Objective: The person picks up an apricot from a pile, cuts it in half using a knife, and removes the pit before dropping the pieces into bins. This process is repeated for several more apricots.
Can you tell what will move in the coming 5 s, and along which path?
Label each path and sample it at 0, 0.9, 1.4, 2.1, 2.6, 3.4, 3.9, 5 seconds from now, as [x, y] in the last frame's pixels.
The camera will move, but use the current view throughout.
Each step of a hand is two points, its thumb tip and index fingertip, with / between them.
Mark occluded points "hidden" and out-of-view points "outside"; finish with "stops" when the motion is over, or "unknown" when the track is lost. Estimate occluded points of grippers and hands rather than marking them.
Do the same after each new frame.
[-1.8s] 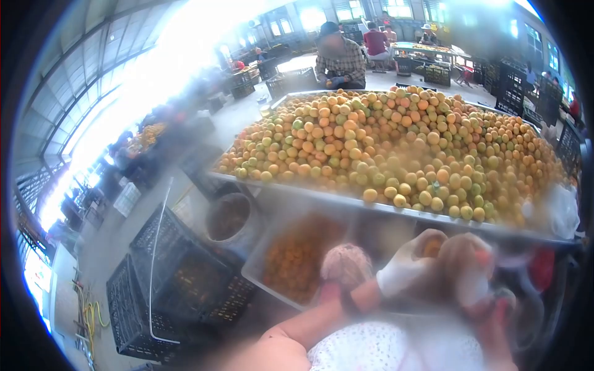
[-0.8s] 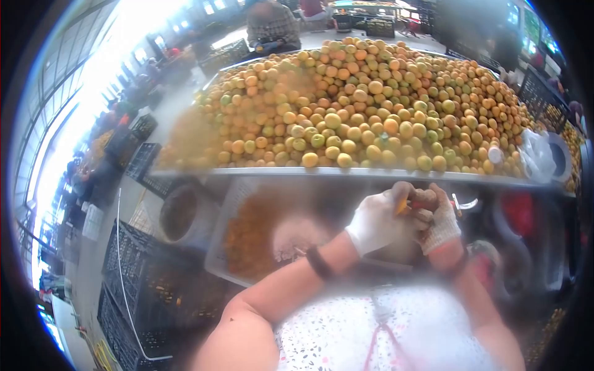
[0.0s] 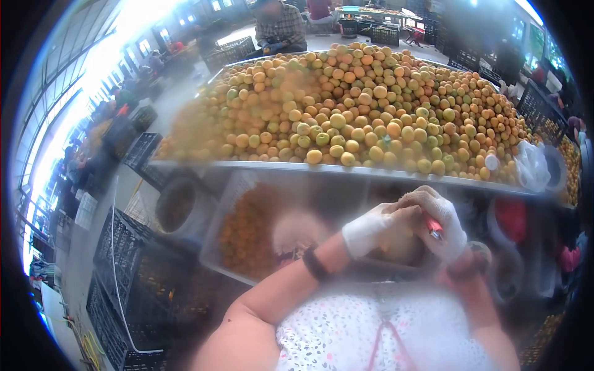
red-handled curved knife: [433, 227] [397, 207] [381, 179] [380, 199] [385, 200] [386, 198] hidden [425, 177]
yellow-green apricot: hidden hidden [257, 138] [363, 179] [385, 172] [374, 174] [404, 187] hidden
left hand: [413, 208]/[417, 219] [244, 142]/[238, 124] [260, 145]/[256, 130] [367, 194]/[362, 159] [380, 167]/[392, 164] [367, 172]/[376, 176] [404, 193]/[408, 185] [397, 184]/[413, 186]
right hand: [411, 221]/[405, 204] [388, 215]/[392, 203] [379, 192]/[380, 189] [384, 212]/[389, 215] [387, 211]/[394, 211] [385, 209]/[384, 205] [424, 185]/[423, 175] [412, 190]/[414, 187]

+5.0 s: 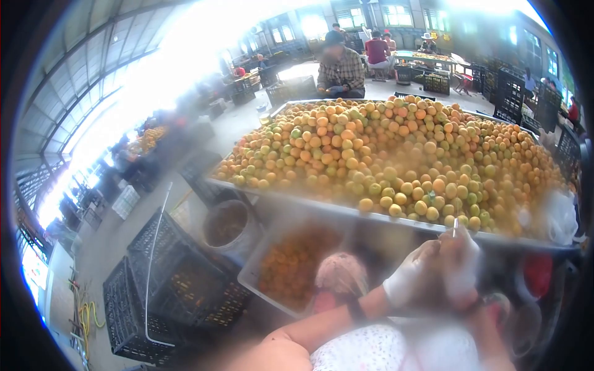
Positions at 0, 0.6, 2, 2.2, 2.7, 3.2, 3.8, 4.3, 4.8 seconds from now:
red-handled curved knife: [456, 232] [455, 233] [486, 233] [487, 246] [488, 251] [480, 255] [480, 253] [478, 255] [468, 255]
yellow-green apricot: hidden hidden [425, 245] [418, 239] [428, 246] [426, 249] [422, 258] [424, 260] [426, 251]
left hand: [432, 236]/[445, 239] [438, 241]/[447, 234] [418, 236]/[434, 242] [404, 231]/[420, 239] [428, 246]/[432, 232] [429, 247]/[432, 223] [423, 243]/[439, 232] [428, 267]/[435, 241] [425, 257]/[433, 233]
right hand: [444, 242]/[446, 240] [445, 242]/[447, 239] [459, 228]/[458, 227] [460, 230]/[453, 238] [471, 235]/[458, 255] [465, 232]/[456, 253] [468, 233]/[461, 254] [464, 238]/[453, 255] [458, 237]/[451, 248]

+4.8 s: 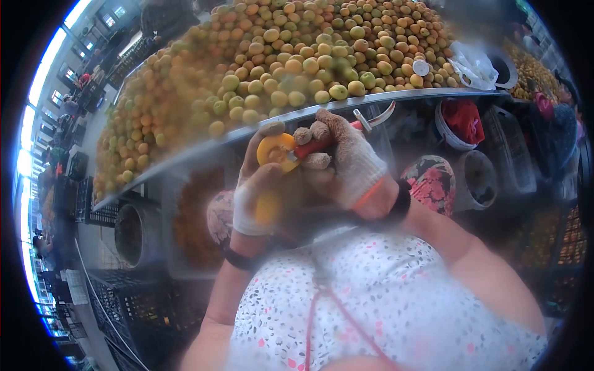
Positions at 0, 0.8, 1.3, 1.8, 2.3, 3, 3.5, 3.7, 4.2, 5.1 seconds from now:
red-handled curved knife: [351, 130] [343, 137] [316, 161] [335, 143] [316, 132] [287, 139] [288, 156] [295, 153] [316, 142] [305, 130]
yellow-green apricot: [277, 155] [280, 163] [288, 194] [172, 223] hidden hidden hidden hidden hidden hidden
yellow apricot: [216, 129] [216, 129] [216, 129] [216, 129] [215, 123] [208, 167] [269, 146] [273, 149] [292, 151] [274, 140]
left hand: [275, 166]/[278, 125] [287, 174]/[287, 138] [286, 147]/[300, 145] [151, 192]/[140, 194] [216, 127]/[212, 119] [186, 169]/[203, 156] [254, 150]/[265, 127] [266, 156]/[270, 129] [296, 167]/[291, 131] [268, 146]/[275, 126]
right hand: [323, 112]/[319, 132] [318, 118]/[319, 140] [302, 154]/[294, 135] [326, 155]/[336, 140] [306, 145]/[318, 139] [280, 158]/[283, 150] [292, 170]/[295, 171] [303, 168]/[308, 174] [317, 153]/[320, 162] [318, 121]/[322, 166]

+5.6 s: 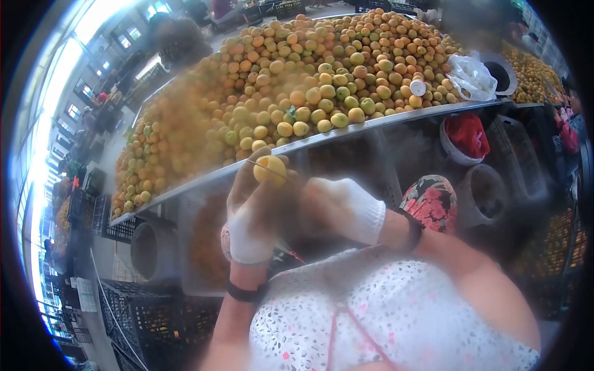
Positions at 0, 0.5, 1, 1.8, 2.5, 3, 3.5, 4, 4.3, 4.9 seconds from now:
red-handled curved knife: [295, 183] [297, 177] hidden hidden hidden hidden hidden [319, 154] [305, 150] [274, 183]
yellow apricot: [270, 171] [271, 157] [284, 146] [302, 142] [292, 150] [286, 163] [287, 176] [302, 176] [300, 182] [301, 181]
left hand: [266, 180]/[268, 152] [262, 168]/[269, 140] [260, 150]/[298, 145] [284, 147]/[306, 149] [265, 150]/[300, 159] [265, 158]/[298, 158] [268, 167]/[298, 163] [306, 185]/[304, 162] [297, 186]/[296, 150] [270, 183]/[299, 176]
right hand: [302, 200]/[310, 207] [300, 192]/[307, 192] [298, 183]/[308, 177] [310, 176]/[318, 173] [300, 185]/[304, 176] [306, 187]/[306, 170] [306, 198]/[316, 196] [315, 163]/[313, 160] [302, 164]/[300, 163] [274, 200]/[276, 185]

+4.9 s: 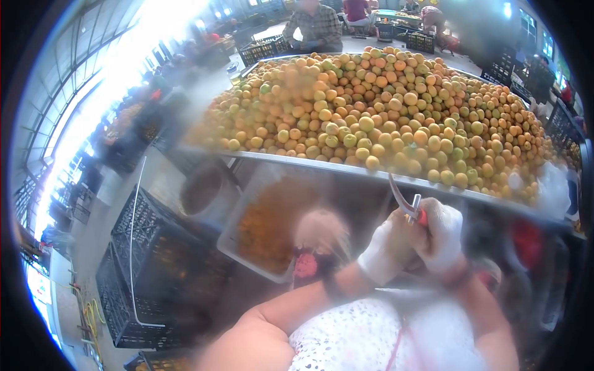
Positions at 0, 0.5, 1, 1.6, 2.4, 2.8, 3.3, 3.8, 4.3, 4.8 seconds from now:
red-handled curved knife: [415, 211] [458, 202] [452, 205] [495, 208] [505, 236] [516, 242] [494, 231] [492, 234] [484, 233] [444, 234]
yellow apricot: [434, 219] [430, 217] [431, 220] [422, 230] [432, 234] [433, 237] [431, 239] [432, 231] [312, 239] [255, 237]
left hand: [411, 208]/[427, 214] [402, 191]/[422, 202] [437, 229]/[433, 214] [423, 214]/[430, 209] [437, 247]/[441, 215] [443, 249]/[443, 220] [425, 250]/[442, 226] [442, 250]/[447, 223] [432, 234]/[432, 221] [265, 238]/[252, 227]
right hand: [406, 224]/[415, 213] [449, 209]/[442, 207] [446, 216]/[438, 217] [489, 217]/[479, 219] [475, 225]/[467, 229] [484, 223]/[477, 232] [464, 244]/[468, 229] [478, 214]/[457, 228] [474, 214]/[460, 220] [423, 232]/[416, 231]

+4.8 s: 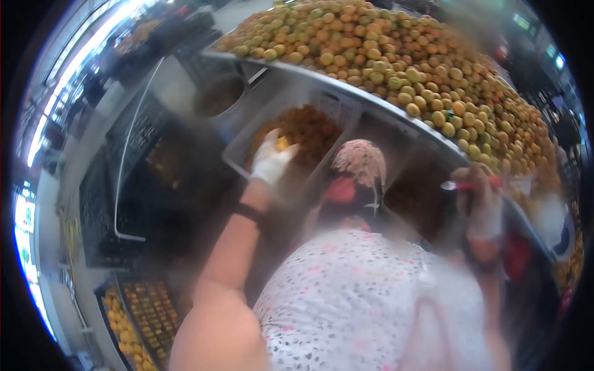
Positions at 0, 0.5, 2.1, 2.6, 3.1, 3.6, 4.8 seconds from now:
red-handled curved knife: [492, 183] [489, 161] [466, 144] [488, 131] [495, 151] [486, 149] [480, 147]
orange apricot: hidden hidden [362, 38] [467, 118] [487, 139] [480, 137] [493, 131]
left hand: [295, 146]/[280, 133] [279, 52]/[277, 50] [370, 46]/[367, 39] [469, 103]/[468, 107] [494, 135]/[486, 127] [486, 143]/[485, 131] [493, 128]/[499, 133]
right hand: [476, 174]/[466, 174] [473, 155]/[469, 154] [457, 146]/[453, 146] [492, 147]/[485, 141] [496, 165]/[488, 163] [484, 160]/[473, 163] [479, 163]/[471, 160]

